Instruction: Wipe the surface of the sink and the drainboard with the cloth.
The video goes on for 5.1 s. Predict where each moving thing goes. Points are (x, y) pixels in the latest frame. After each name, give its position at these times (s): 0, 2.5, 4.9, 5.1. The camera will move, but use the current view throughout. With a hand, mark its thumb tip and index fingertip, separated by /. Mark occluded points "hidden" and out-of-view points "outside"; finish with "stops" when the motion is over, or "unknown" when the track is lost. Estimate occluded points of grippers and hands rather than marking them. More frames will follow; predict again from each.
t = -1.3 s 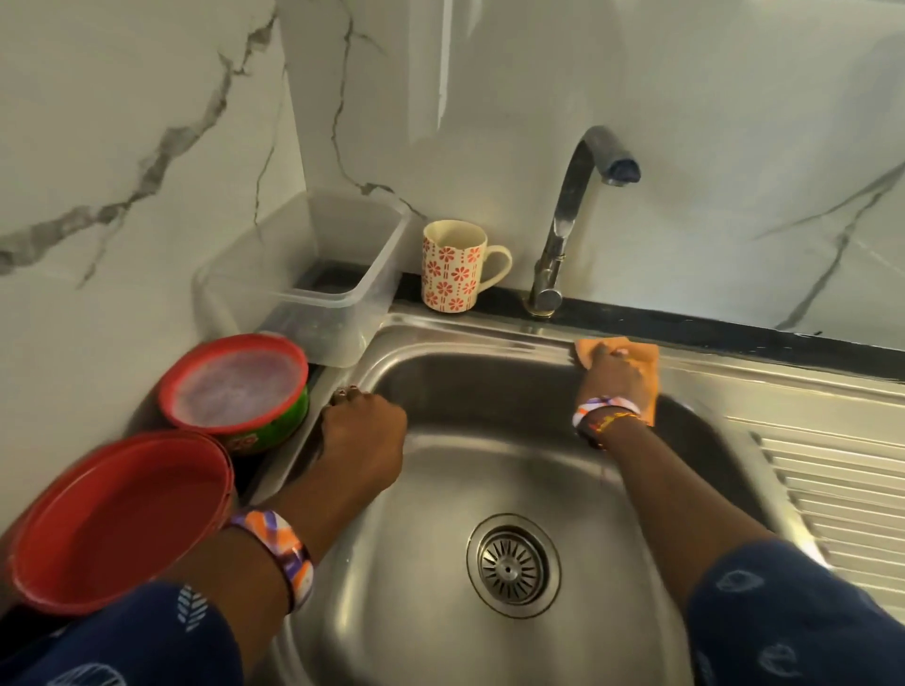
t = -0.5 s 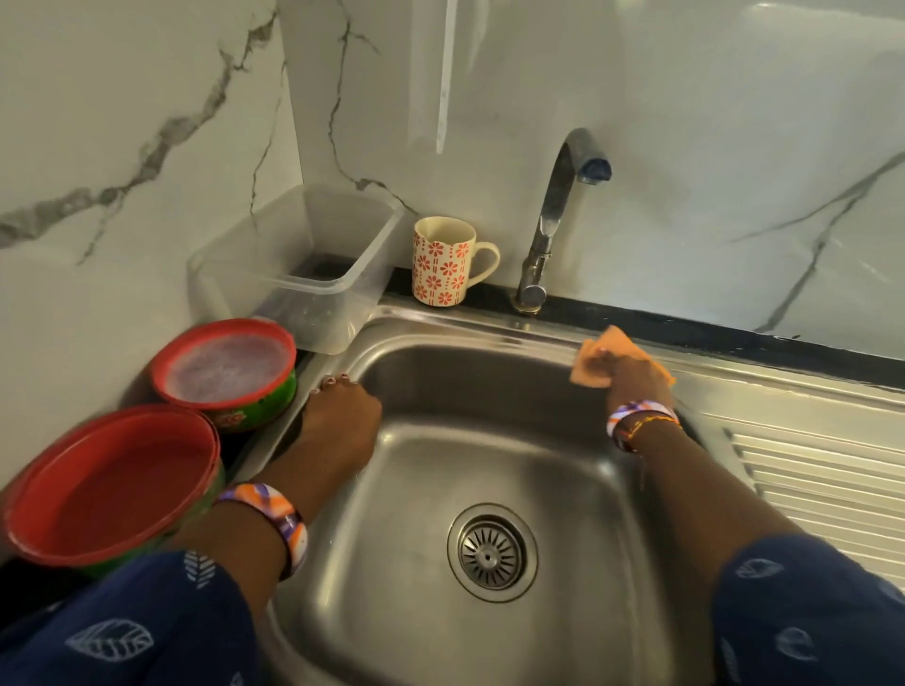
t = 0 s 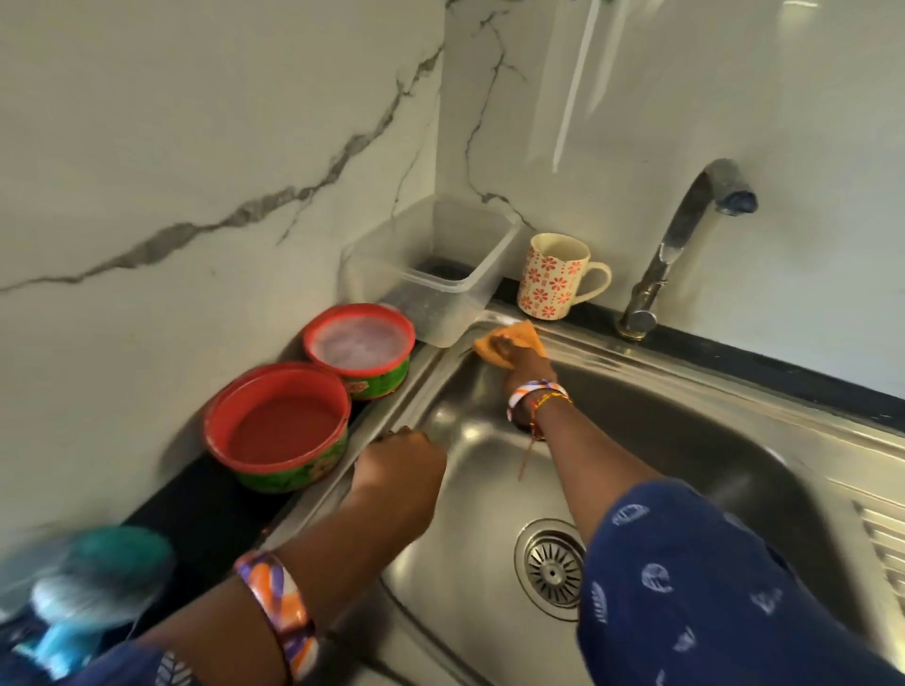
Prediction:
left hand: (404, 463)/(421, 433) (613, 409)/(615, 358) unknown

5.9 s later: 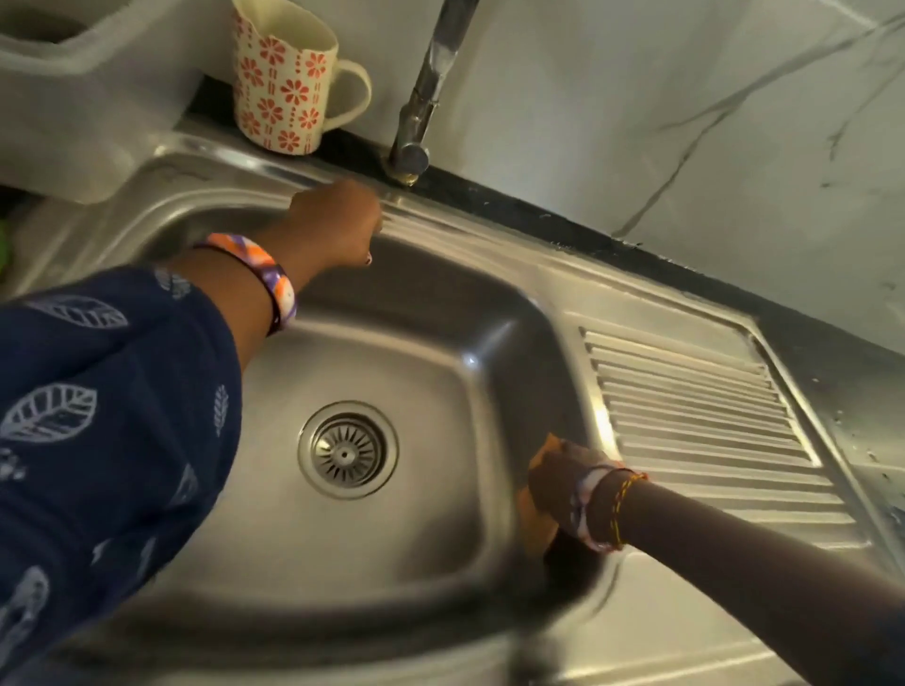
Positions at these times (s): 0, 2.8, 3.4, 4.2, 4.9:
orange cloth: (537, 502) (83, 548) (46, 516) (73, 470) (88, 397)
left hand: (364, 253)/(366, 224) (64, 506)/(79, 528) outside/(65, 610) outside outside
right hand: (569, 516)/(568, 502) (27, 578)/(35, 586) (7, 572)/outside (32, 565)/(15, 522) (46, 474)/(1, 480)

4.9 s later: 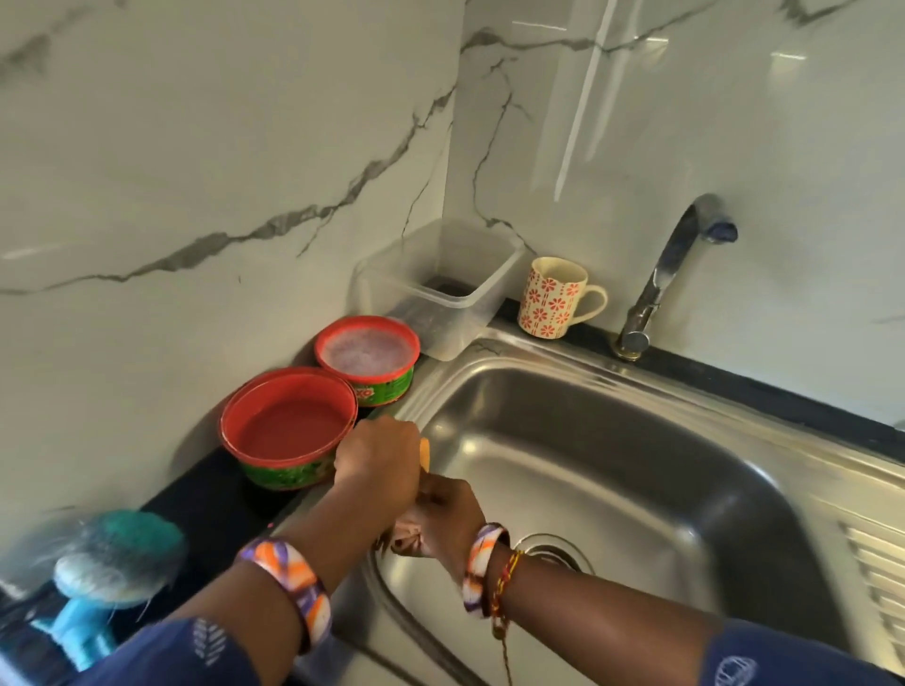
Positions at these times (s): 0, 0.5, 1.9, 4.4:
orange cloth: (423, 458) (448, 412) (475, 451) outside
left hand: (390, 440)/(395, 431) (378, 455)/(387, 437) (420, 448)/(401, 455) (413, 453)/(402, 454)
right hand: (395, 496)/(381, 490) (436, 417)/(438, 404) (476, 461)/(469, 457) (436, 622)/(431, 632)

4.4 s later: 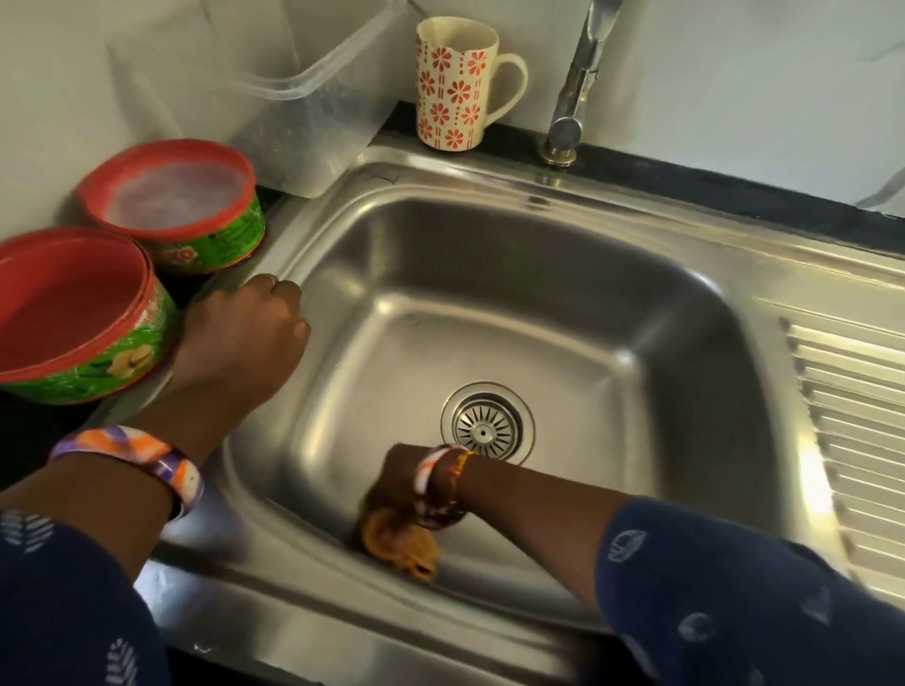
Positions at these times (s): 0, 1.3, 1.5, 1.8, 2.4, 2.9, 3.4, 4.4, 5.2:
orange cloth: (399, 540) (433, 273) (525, 150) (421, 174) (365, 190) (424, 313) (441, 298) (406, 268) (451, 342)
left hand: (284, 324)/(271, 327) (271, 339)/(279, 346) (286, 336)/(280, 344) (288, 337)/(290, 336) (283, 367)/(289, 344) (279, 357)/(284, 338) (282, 365)/(288, 338) (279, 353)/(281, 333) (281, 340)/(276, 326)
right hand: (359, 489)/(360, 496) (433, 276)/(417, 281) (521, 199)/(536, 135) (400, 188)/(412, 164) (373, 185)/(352, 184) (452, 275)/(451, 259) (426, 313)/(445, 299) (394, 288)/(380, 296) (462, 321)/(442, 315)

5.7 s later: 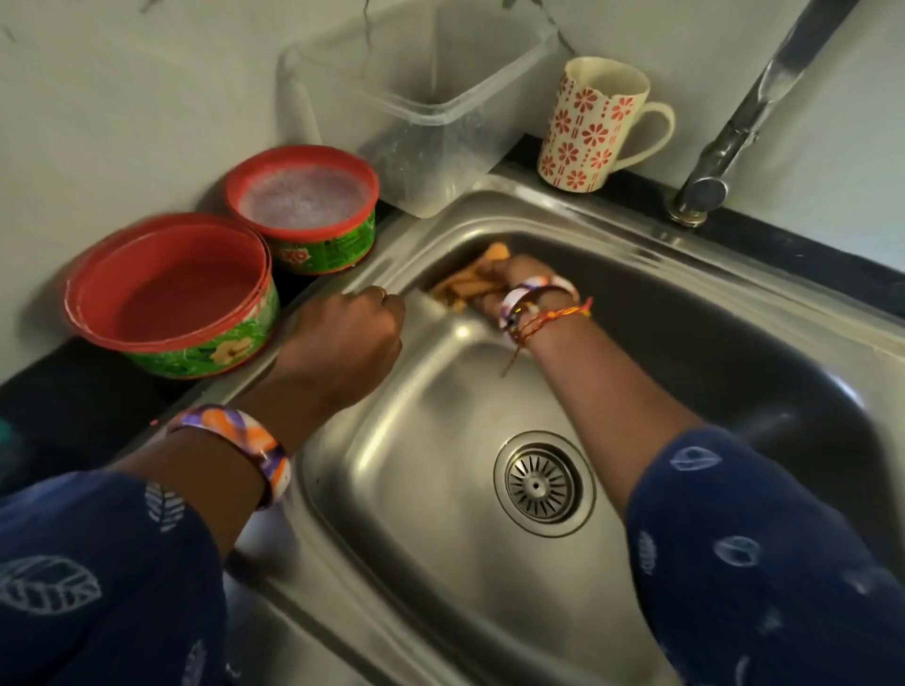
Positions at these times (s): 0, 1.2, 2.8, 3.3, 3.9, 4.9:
orange cloth: (474, 277) (581, 427) (364, 470) (408, 314) (269, 528) outside
left hand: (368, 350)/(366, 333) (373, 337)/(364, 324) (313, 361)/(338, 330) (257, 417)/(282, 397) outside/(89, 591) (350, 653)/(433, 604)
right hand: (482, 269)/(480, 264) (590, 437)/(573, 438) (380, 421)/(380, 405) (407, 318)/(385, 307) (376, 564)/(293, 559) outside

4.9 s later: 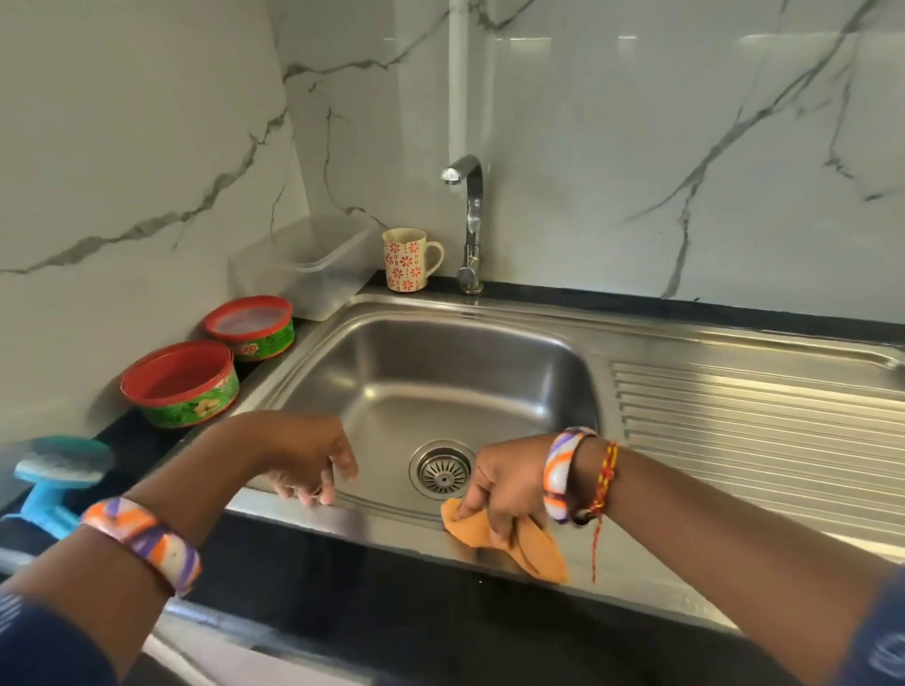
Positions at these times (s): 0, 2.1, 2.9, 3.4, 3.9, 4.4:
orange cloth: (506, 539) (304, 283) stops
blue scrub brush: (50, 495) hidden (69, 507) (57, 473) (78, 374) (144, 354)
left hand: (308, 484)/(351, 476) (201, 144)/(198, 156) (30, 501)/(11, 499) (89, 475)/(73, 492) (59, 389)/(50, 382) (109, 366)/(107, 343)
right hand: (488, 522)/(450, 516) (211, 115)/(215, 109) (58, 569)/(107, 527) (50, 544)/(29, 550) (193, 441)/(203, 406) (231, 434)/(219, 421)

